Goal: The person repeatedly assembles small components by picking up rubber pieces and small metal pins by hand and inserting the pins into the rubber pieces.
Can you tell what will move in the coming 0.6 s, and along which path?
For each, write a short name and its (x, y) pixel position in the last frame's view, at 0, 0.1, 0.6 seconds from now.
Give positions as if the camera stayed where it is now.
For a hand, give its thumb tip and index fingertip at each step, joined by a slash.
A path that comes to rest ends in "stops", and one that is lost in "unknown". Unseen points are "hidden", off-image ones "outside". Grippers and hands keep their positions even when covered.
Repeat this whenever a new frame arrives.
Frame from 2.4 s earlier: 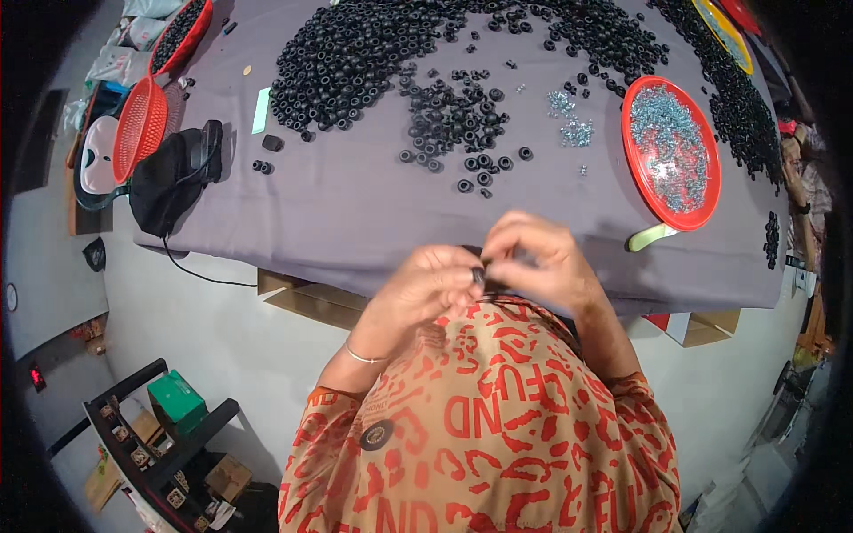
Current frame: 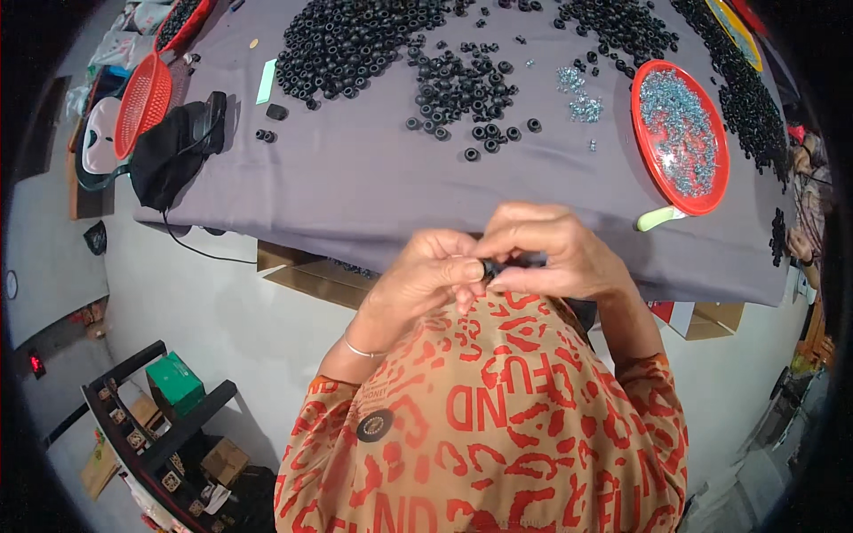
small black rubber piece: (489, 270) (495, 283) (486, 295)
left hand: (476, 260)/(485, 268) (481, 272)/(488, 281) (475, 292)/(489, 295)
right hand: (494, 287)/(482, 257) (498, 296)/(490, 272) (482, 308)/(490, 289)

